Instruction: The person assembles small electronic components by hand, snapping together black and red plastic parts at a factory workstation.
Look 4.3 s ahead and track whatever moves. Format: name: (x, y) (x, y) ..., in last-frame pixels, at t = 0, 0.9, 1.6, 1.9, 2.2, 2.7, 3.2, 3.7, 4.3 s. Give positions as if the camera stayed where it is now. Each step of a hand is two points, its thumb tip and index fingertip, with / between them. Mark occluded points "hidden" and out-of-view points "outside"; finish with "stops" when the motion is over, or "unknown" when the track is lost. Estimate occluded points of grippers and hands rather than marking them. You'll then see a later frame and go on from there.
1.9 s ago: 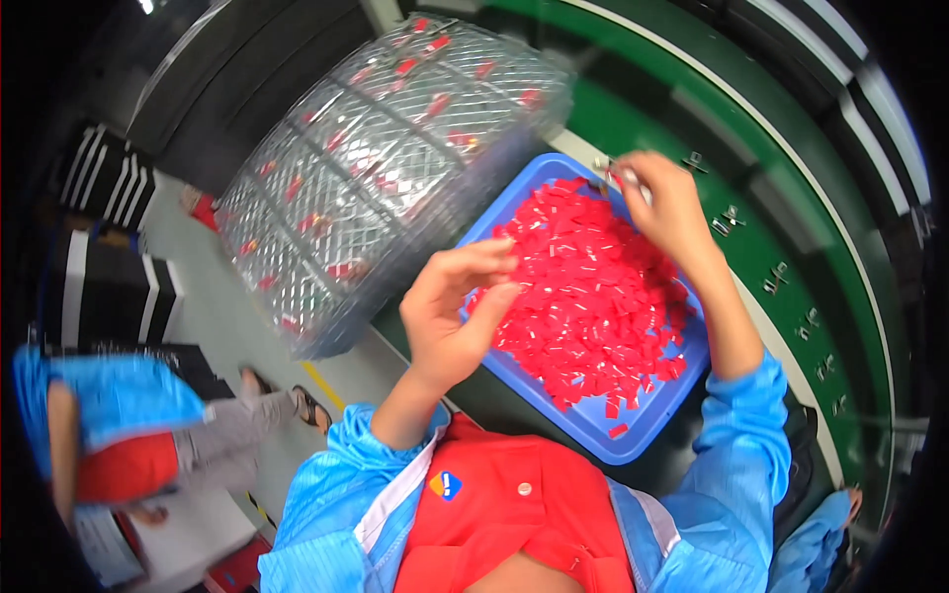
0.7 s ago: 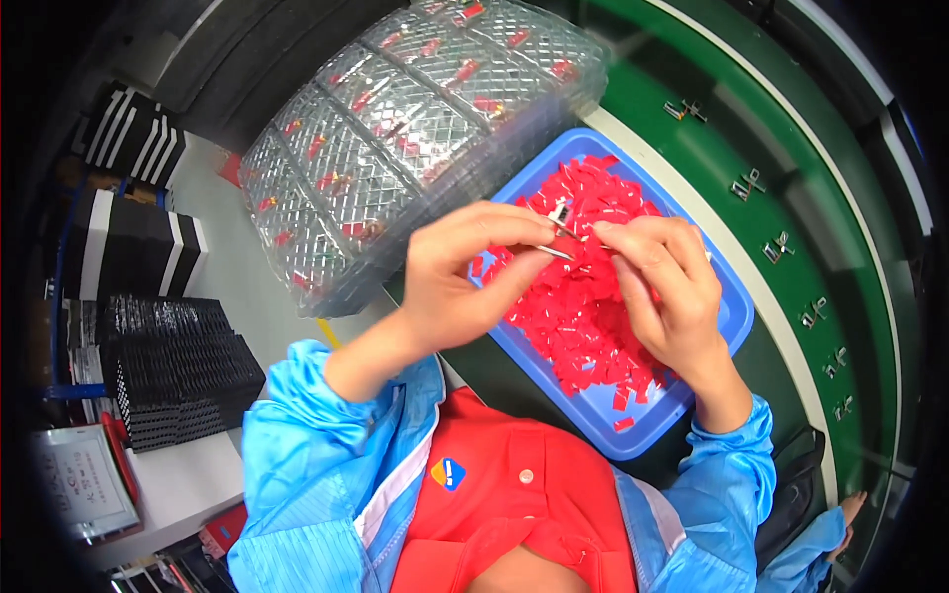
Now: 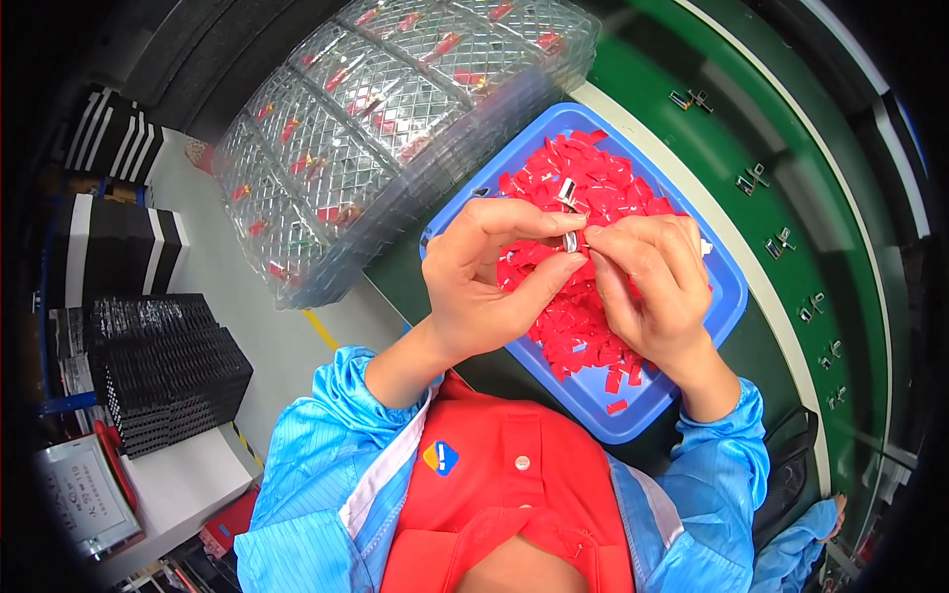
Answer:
white-handled hand tool: (703, 246) hidden (653, 71) (640, 100) (658, 133) (693, 221) (697, 227) (700, 233) hidden
small battery and circuit assembly: (569, 219) (585, 219) (637, 74) (653, 66) stops
small battery and circuit assembly: outside outside outside outside (494, 6) (566, 205) (578, 221) stops
left hand: (565, 260)/(548, 221) (560, 254)/(517, 229) (464, 247)/(469, 235) (441, 1)/outside (483, 17)/(491, 8) (549, 237)/(557, 205) (566, 252)/(571, 219) (566, 249)/(556, 205) (566, 250)/(555, 225)
right hand: (594, 257)/(596, 238) (636, 217)/(635, 185) (659, 77)/(651, 63) (648, 114)/(636, 86) (660, 190)/(653, 146) (614, 239)/(605, 219) (612, 246)/(610, 227) (600, 247)/(597, 227) (610, 242)/(606, 224)

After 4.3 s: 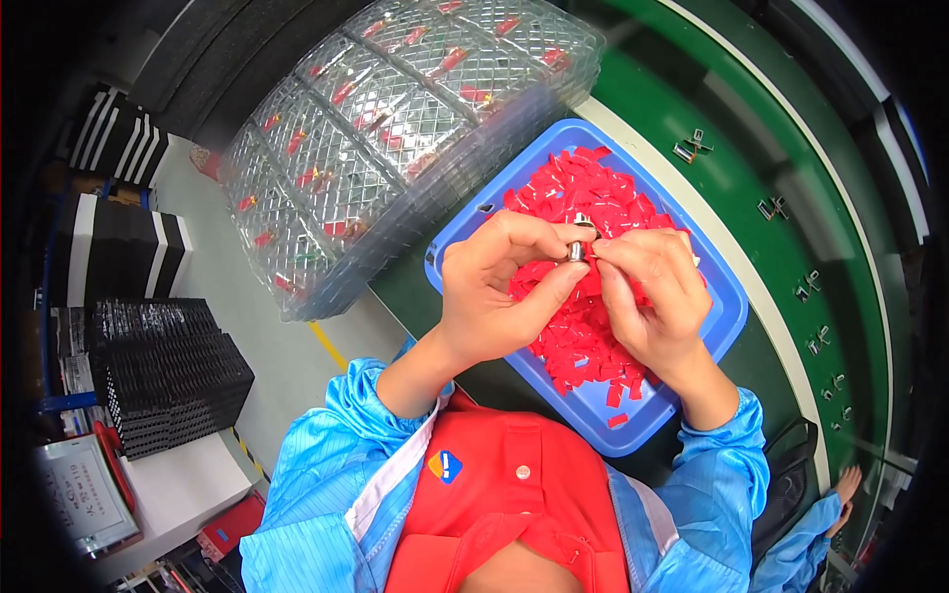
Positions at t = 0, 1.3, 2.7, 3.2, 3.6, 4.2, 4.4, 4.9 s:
white-handled hand tool: hidden (673, 203) (670, 299) (604, 208) (633, 77) (654, 153) (664, 209) hidden
clear plastic compartment tray: (389, 122) (389, 122) (389, 122) (389, 122) (389, 122) (322, 75) (164, 273) (323, 418)
small battery and circuit assembly: (578, 242) (661, 115) stops
small battery and circuit assembly: hidden outside (558, 275) (563, 202) (619, 87) (687, 157) stops
left hand: (568, 269)/(558, 245) outside (550, 313)/(505, 307) (526, 270)/(501, 221) (388, 218)/(381, 204) (329, 203)/(323, 217) (207, 330)/(213, 330) (330, 481)/(342, 476)
right hand: (611, 260)/(607, 244) (667, 192)/(655, 161) (580, 301)/(574, 290) (593, 196)/(578, 176) (633, 79)/(626, 69) (618, 164)/(598, 145) (657, 197)/(636, 179) (615, 159)/(600, 143)

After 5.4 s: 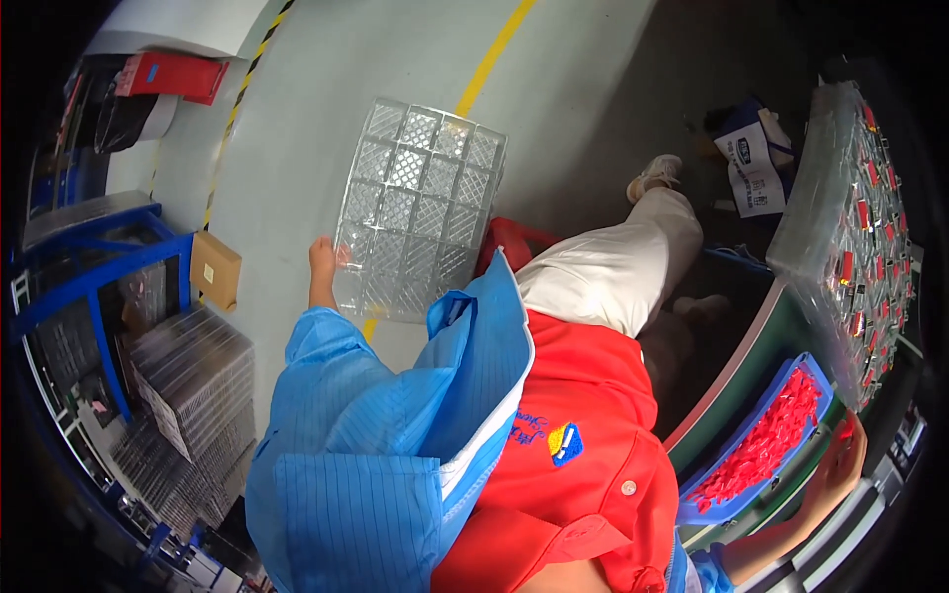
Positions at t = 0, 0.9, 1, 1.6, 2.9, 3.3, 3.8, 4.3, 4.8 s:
white-handled hand tool: hidden hidden hidden (745, 515) hidden hidden (804, 442) (800, 458) (795, 477)
small battery and circuit assembly: hidden hidden hidden (845, 299) (809, 488) (810, 486) (805, 437) (820, 490) (820, 490)
small battery and circuit assembly: (863, 368) (863, 368) (863, 368) (863, 368) (863, 368) (863, 368) (863, 368) (836, 440) (811, 459)
left hand: (325, 235)/(334, 241) (348, 221)/(344, 220) (357, 211)/(353, 208) (817, 235)/(838, 249) (782, 460)/(805, 463) (786, 454)/(808, 451) (833, 404)/(848, 406) (821, 433)/(830, 434) (792, 456)/(815, 455)
right hand: (845, 430)/(852, 413) (833, 444)/(849, 418) (829, 446)/(845, 421) (766, 456)/(769, 455) (779, 470)/(793, 475) (786, 471)/(804, 471) (801, 444)/(806, 437) (799, 468)/(815, 462) (789, 463)/(801, 465)

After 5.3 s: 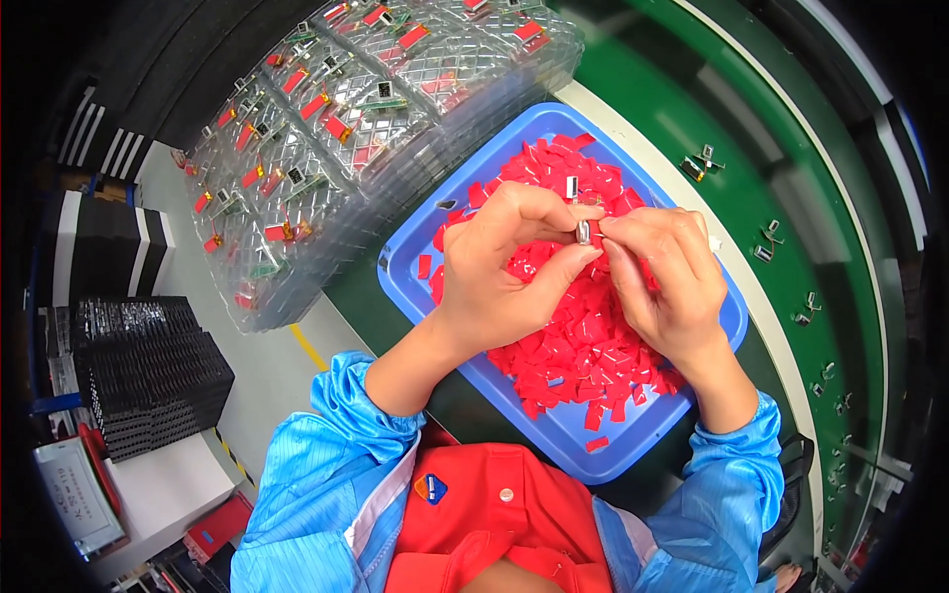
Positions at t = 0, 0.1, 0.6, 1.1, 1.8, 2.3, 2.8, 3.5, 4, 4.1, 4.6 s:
white-handled hand tool: (712, 243) (707, 246) (690, 155) (675, 108) (702, 167) (727, 249) (725, 253) (721, 258) (690, 168) (685, 156) (661, 110)
small battery and circuit assembly: (580, 215) (580, 216) (590, 205) (653, 104) (696, 137) stops
small battery and circuit assembly: (529, 33) (529, 33) (529, 33) (529, 33) (587, 206) (581, 229) (594, 229) (586, 222) (598, 227) (592, 221) (632, 106)
left hand: (578, 250)/(566, 220) (579, 254)/(561, 228) (574, 242)/(525, 224) (558, 170)/(559, 132) (586, 242)/(587, 184) (576, 260)/(545, 194) (589, 264)/(553, 233) (582, 258)/(531, 239) (587, 261)/(531, 248) (581, 257)/(521, 242) (543, 220)/(527, 162)
right hand: (613, 244)/(611, 230) (613, 247)/(613, 231) (634, 222)/(634, 197) (675, 121)/(671, 110) (639, 234)/(635, 208) (622, 256)/(621, 241) (617, 259)/(622, 246) (614, 257)/(614, 240) (627, 246)/(628, 231) (645, 234)/(647, 211) (660, 119)/(653, 105)

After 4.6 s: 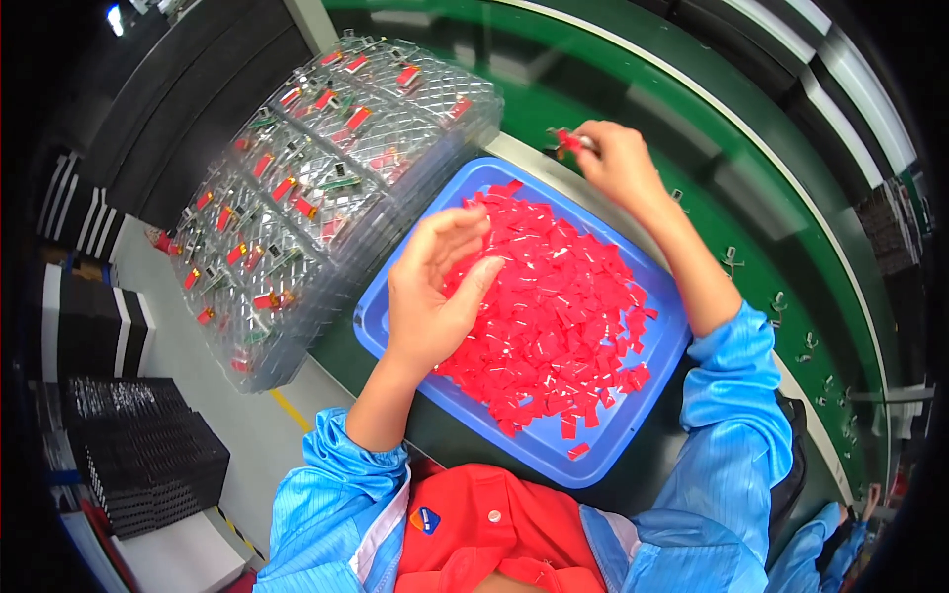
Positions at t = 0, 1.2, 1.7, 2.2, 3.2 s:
white-handled hand tool: (584, 142) hidden (665, 273) (667, 226) (665, 175)
small battery and circuit assembly: (560, 144) (614, 188) (614, 188) (614, 188) hidden
small battery and circuit assembly: (305, 208) (555, 275) (537, 281) (536, 277) (612, 139)
left hand: (489, 258)/(467, 213) (546, 297)/(543, 268) (540, 300)/(524, 257) (528, 302)/(487, 279) (477, 372)/(450, 356)
right hand: (584, 151)/(576, 139) (586, 283)/(567, 264) (569, 300)/(563, 281) (580, 279)/(578, 249) (604, 165)/(601, 156)

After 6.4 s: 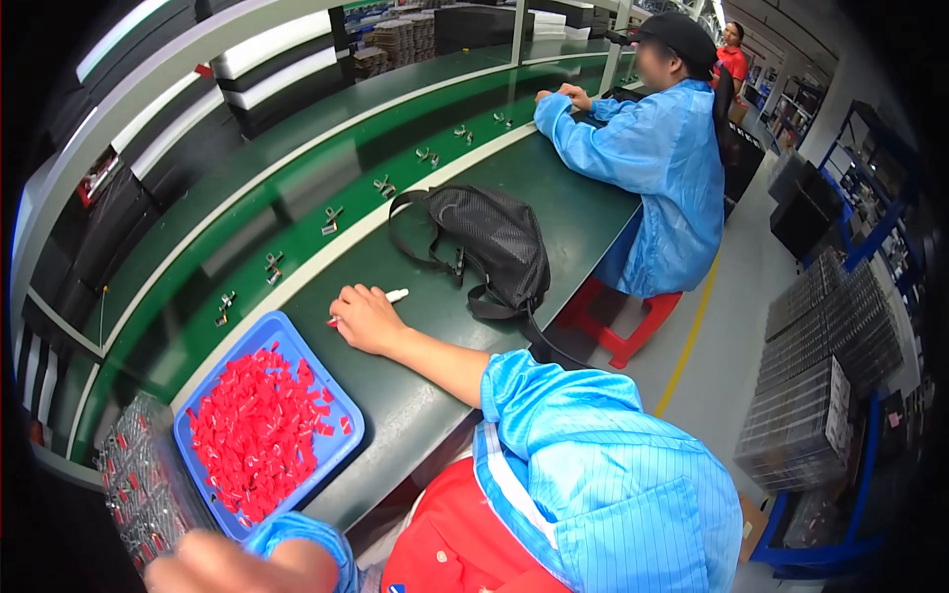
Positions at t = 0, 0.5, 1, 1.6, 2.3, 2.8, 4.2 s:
white-handled hand tool: (391, 296) (402, 290) (407, 292) (411, 291) hidden hidden hidden
small battery and circuit assembly: hidden hidden hidden hidden (207, 566) (207, 418) (226, 411)
right hand: (337, 323)/(335, 316) (349, 313)/(346, 307) (354, 319)/(351, 313) (356, 313)/(352, 309) (220, 332)/(210, 335) (226, 401)/(210, 399) (215, 388)/(202, 386)

